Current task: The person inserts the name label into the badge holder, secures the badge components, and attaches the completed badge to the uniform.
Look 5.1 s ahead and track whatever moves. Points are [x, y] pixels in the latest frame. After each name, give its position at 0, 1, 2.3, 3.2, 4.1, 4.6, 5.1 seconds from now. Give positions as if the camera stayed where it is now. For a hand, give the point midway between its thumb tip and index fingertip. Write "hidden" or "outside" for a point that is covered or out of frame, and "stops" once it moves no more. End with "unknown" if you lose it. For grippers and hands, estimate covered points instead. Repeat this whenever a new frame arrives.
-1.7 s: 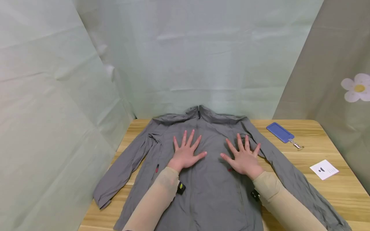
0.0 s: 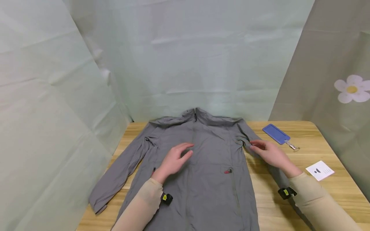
right hand: [244, 144] [277, 138] [279, 138] [279, 140] [280, 138] [281, 138] [283, 135]

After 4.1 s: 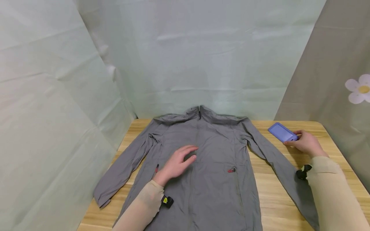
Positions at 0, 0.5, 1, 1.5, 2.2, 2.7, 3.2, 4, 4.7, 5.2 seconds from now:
blue badge holder: [283, 133] [283, 133] [284, 133] [282, 130] [265, 127] [240, 132] [224, 142] [218, 146] stops
metal badge clip with clear strap: hidden [298, 148] [298, 147] [297, 145] [281, 142] [258, 147] [242, 152] [238, 156] hidden hidden
left hand: [191, 153] [191, 153] [191, 153] [192, 151] [192, 143] [195, 136] [196, 136] [199, 139] [201, 142] [202, 143]
right hand: [286, 139] [287, 138] [289, 135] [285, 133] [269, 130] [244, 134] [228, 141] [222, 145] stops

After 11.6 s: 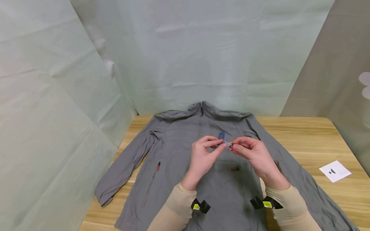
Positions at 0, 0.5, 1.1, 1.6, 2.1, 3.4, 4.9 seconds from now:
blue badge holder: [222, 137] [225, 138] [228, 141] [228, 144] [223, 142] [230, 146] [220, 139]
metal badge clip with clear strap: [231, 145] [229, 146] [228, 147] [228, 148] [239, 144] [240, 145] [244, 138]
left hand: [219, 144] [218, 144] [218, 147] [217, 150] [207, 145] [220, 142] [203, 136]
right hand: [226, 145] [225, 146] [224, 147] [224, 148] [238, 143] [238, 143] [240, 134]

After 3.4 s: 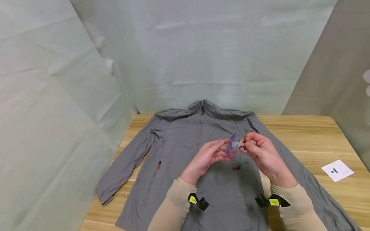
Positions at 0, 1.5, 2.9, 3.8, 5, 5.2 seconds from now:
blue badge holder: [231, 145] [221, 138] [216, 137] [210, 143] [206, 142] [207, 142]
metal badge clip with clear strap: [241, 144] [245, 137] [243, 137] [233, 141] [229, 148] [229, 147]
left hand: [221, 142] [204, 136] [199, 136] [193, 142] stops
right hand: [239, 143] [242, 133] [242, 135] [230, 140] [226, 145] [227, 145]

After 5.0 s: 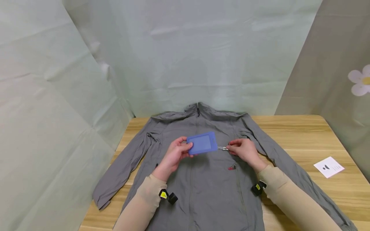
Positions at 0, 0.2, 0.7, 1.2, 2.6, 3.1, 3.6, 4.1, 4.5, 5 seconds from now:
blue badge holder: [202, 143] [203, 143] [203, 138] [205, 135] [216, 136] [216, 138] [215, 140] stops
left hand: [186, 143] [187, 143] [186, 141] [187, 137] [190, 129] [197, 135] [198, 139] [199, 140] stops
right hand: [222, 146] [222, 146] [224, 138] [220, 135] [220, 138] stops

